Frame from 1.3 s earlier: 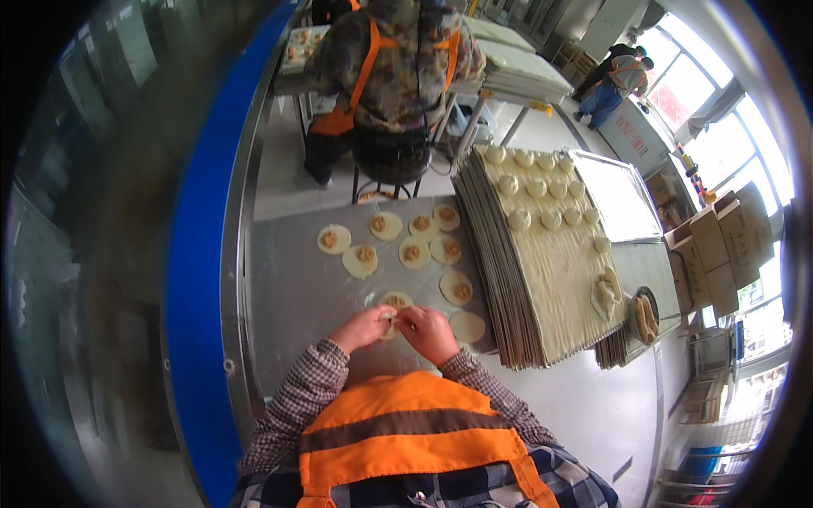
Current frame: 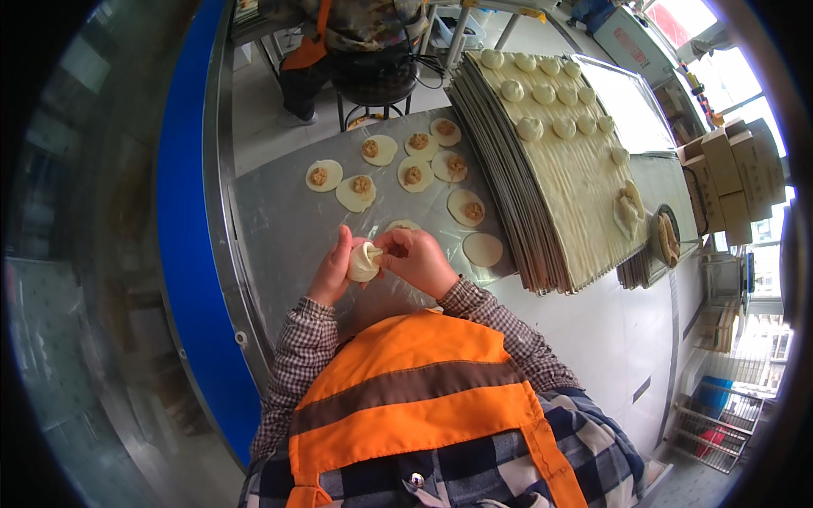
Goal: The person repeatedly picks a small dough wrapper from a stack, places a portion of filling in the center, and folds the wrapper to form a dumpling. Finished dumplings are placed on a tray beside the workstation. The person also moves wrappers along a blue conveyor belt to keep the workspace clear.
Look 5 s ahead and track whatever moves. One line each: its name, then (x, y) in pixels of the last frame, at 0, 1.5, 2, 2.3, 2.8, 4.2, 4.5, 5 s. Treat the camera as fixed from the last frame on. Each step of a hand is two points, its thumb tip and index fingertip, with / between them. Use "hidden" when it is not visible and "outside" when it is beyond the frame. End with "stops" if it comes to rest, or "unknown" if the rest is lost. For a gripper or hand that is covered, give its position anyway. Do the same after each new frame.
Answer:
filled dough wrapper / pleated bun: (365, 262) (408, 271) (577, 214) (611, 153) (604, 157) stops
filled dough wrapper / pleated bun: (403, 229) (403, 229) (403, 229) (403, 229) (386, 244) (403, 254) (405, 261) (399, 267)
left hand: (346, 227)/(375, 241) (400, 224)/(426, 253) (554, 171)/(565, 176) (489, 187)/(495, 190) (385, 237)/(367, 223) (402, 265)/(396, 243) (402, 254)/(409, 247) (402, 261)/(404, 248)
right hand: (381, 268)/(377, 253) (419, 281)/(420, 265) (561, 234)/(577, 194) (599, 159)/(608, 146) (637, 223)/(647, 210) (417, 248)/(420, 241) (419, 246)/(416, 245) (407, 246)/(408, 240)

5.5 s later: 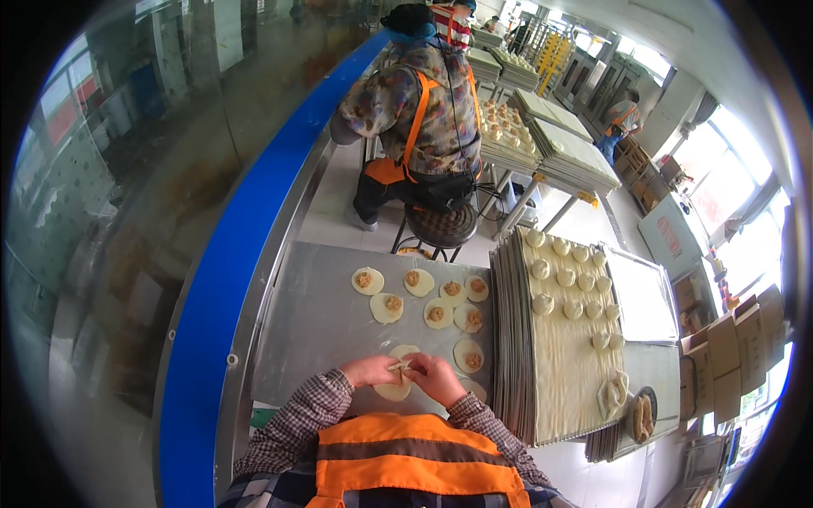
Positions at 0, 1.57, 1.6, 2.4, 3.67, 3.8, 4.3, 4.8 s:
filled dough wrapper / pleated bun: (395, 380) (396, 378) (396, 379) (415, 373) (417, 381) (420, 379) (421, 377) (444, 387)
left hand: (401, 382)/(405, 374) (396, 371)/(403, 371) (397, 374)/(404, 374) (405, 343)/(416, 373) (423, 359)/(424, 372) (431, 363)/(431, 368) (421, 347)/(427, 367) (443, 352)/(449, 376)
right hand: (408, 372)/(410, 368) (407, 381)/(409, 376) (408, 382)/(410, 377) (425, 378)/(428, 371) (427, 383)/(429, 378) (427, 386)/(430, 378) (428, 386)/(433, 380) (447, 400)/(455, 393)

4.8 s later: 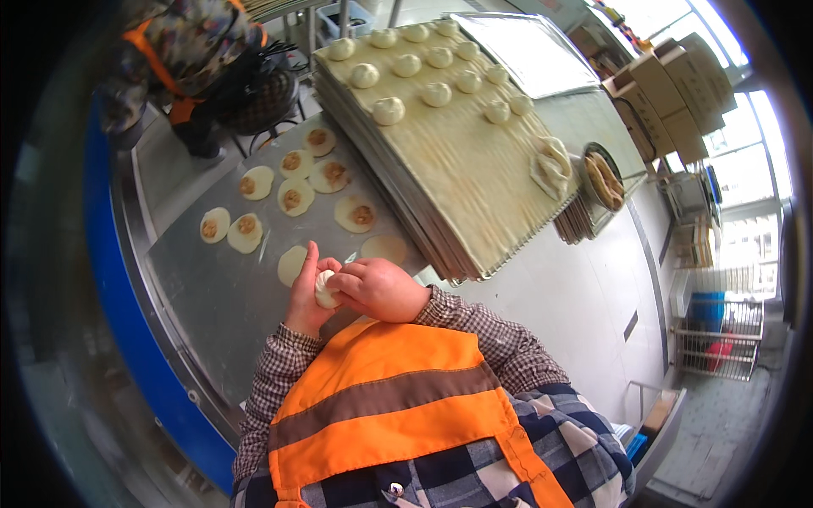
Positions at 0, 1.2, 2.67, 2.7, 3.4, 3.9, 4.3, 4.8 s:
filled dough wrapper / pleated bun: (327, 288) (461, 118) stops
filled dough wrapper / pleated bun: (357, 213) (348, 223) (308, 293) (309, 294) (321, 286) (319, 285) (324, 278) (327, 286)
left hand: (309, 244)/(330, 267) (356, 226)/(331, 202) (315, 294)/(318, 276) (316, 295)/(320, 277) (328, 280)/(331, 264) (330, 282)/(333, 272) (324, 274)/(330, 262) (323, 278)/(333, 267)
right hand: (341, 299)/(343, 287) (503, 174)/(512, 145) (315, 280)/(312, 269) (316, 282)/(313, 272) (335, 272)/(332, 263) (336, 276)/(334, 267) (339, 275)/(342, 271) (341, 281)/(338, 273)

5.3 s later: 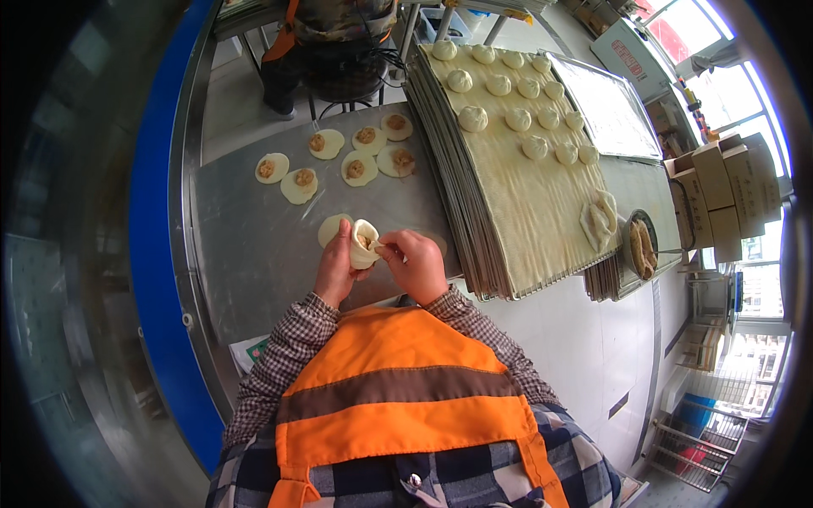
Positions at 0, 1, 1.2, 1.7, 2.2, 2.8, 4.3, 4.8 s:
filled dough wrapper / pleated bun: (363, 244) (371, 254) (375, 256) (375, 261) (387, 271) (483, 206) (496, 159) (496, 159)
filled dough wrapper / pleated bun: (300, 184) (300, 184) (300, 184) (300, 184) (300, 184) (300, 184) (334, 210) (546, 226)
left hand: (342, 221)/(368, 237) (362, 226)/(377, 240) (372, 233)/(386, 247) (375, 224)/(385, 246) (394, 225)/(412, 258) (415, 185)/(436, 190) (312, 185)/(337, 189) (540, 209)/(548, 210)
right hand: (384, 249)/(387, 240) (386, 259)/(388, 249) (388, 261)/(388, 250) (388, 267)/(388, 251) (402, 282)/(400, 265) (474, 229)/(483, 197) (559, 175)/(584, 161) (666, 246)/(661, 253)

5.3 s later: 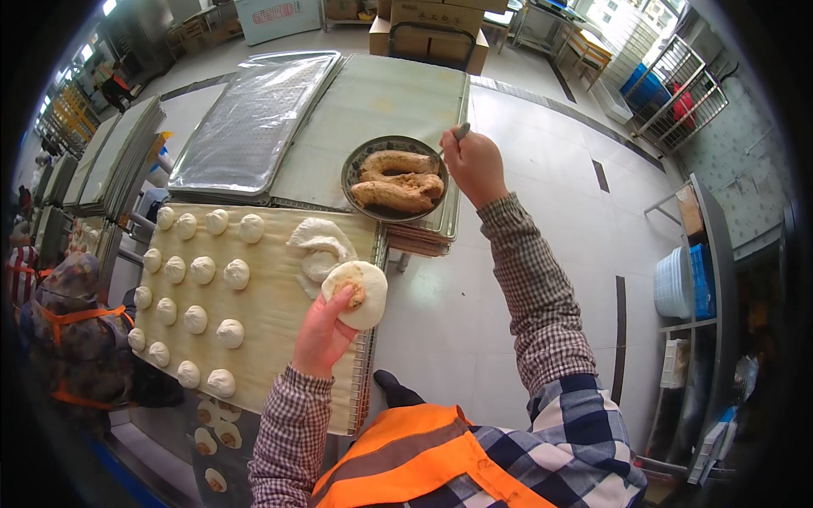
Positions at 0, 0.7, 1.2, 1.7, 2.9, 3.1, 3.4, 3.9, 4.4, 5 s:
filled dough wrapper / pleated bun: (354, 295) (391, 232) (388, 233) (385, 225) (306, 295) (281, 341) (256, 427) (261, 497) outside (265, 501)
metal spoon: (452, 140) (456, 184) (439, 186) (451, 196) (403, 171) (396, 187) stops
left hand: (344, 291)/(354, 271) (388, 223)/(391, 212) (380, 229)/(384, 218) (375, 221)/(383, 210) (292, 288)/(299, 273) (269, 337)/(272, 320) (242, 424)/(240, 405) (258, 487)/(252, 473) (260, 502)/(259, 490) (266, 498)/(256, 488)
right hand: (446, 135)/(451, 147) (447, 177)/(445, 192) (433, 178)/(438, 186) (447, 185)/(437, 198) (401, 166)/(412, 170) (404, 177)/(407, 168) (256, 407)/(255, 399) (248, 490)/(244, 485) (260, 503)/(253, 497) (263, 493)/(259, 490)

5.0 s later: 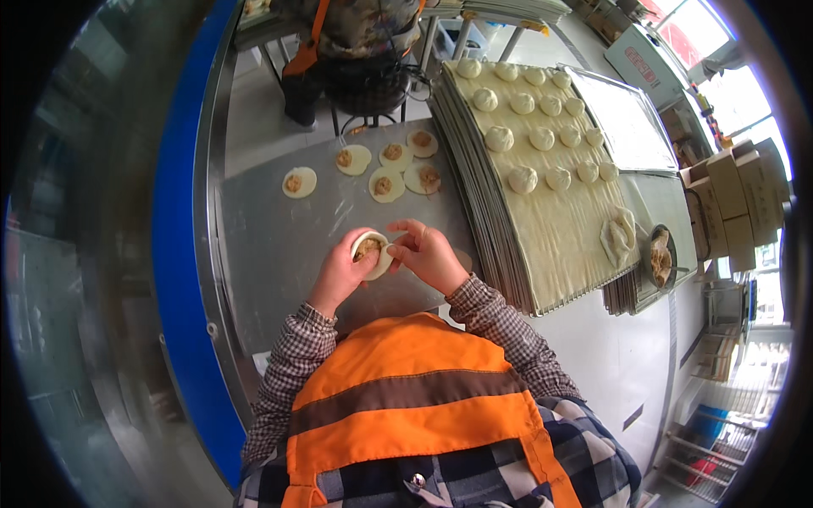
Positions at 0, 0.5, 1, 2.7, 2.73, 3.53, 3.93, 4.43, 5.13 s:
filled dough wrapper / pleated bun: (371, 255) (377, 262) (372, 271) (377, 260) (377, 261) (381, 270) (382, 272) (388, 268) (528, 253)
left hand: (375, 255)/(373, 238) (378, 261)/(379, 248) (372, 271)/(376, 258) (363, 241)/(387, 249) (362, 240)/(385, 248) (371, 243)/(390, 255) (381, 241)/(394, 257) (379, 230)/(395, 254) (532, 208)/(546, 234)
right hand: (394, 250)/(393, 245) (397, 259)/(399, 257) (385, 264)/(384, 255) (395, 261)/(393, 246) (395, 262)/(394, 248) (398, 271)/(401, 264) (403, 275)/(402, 263) (400, 283)/(401, 269) (536, 283)/(561, 253)

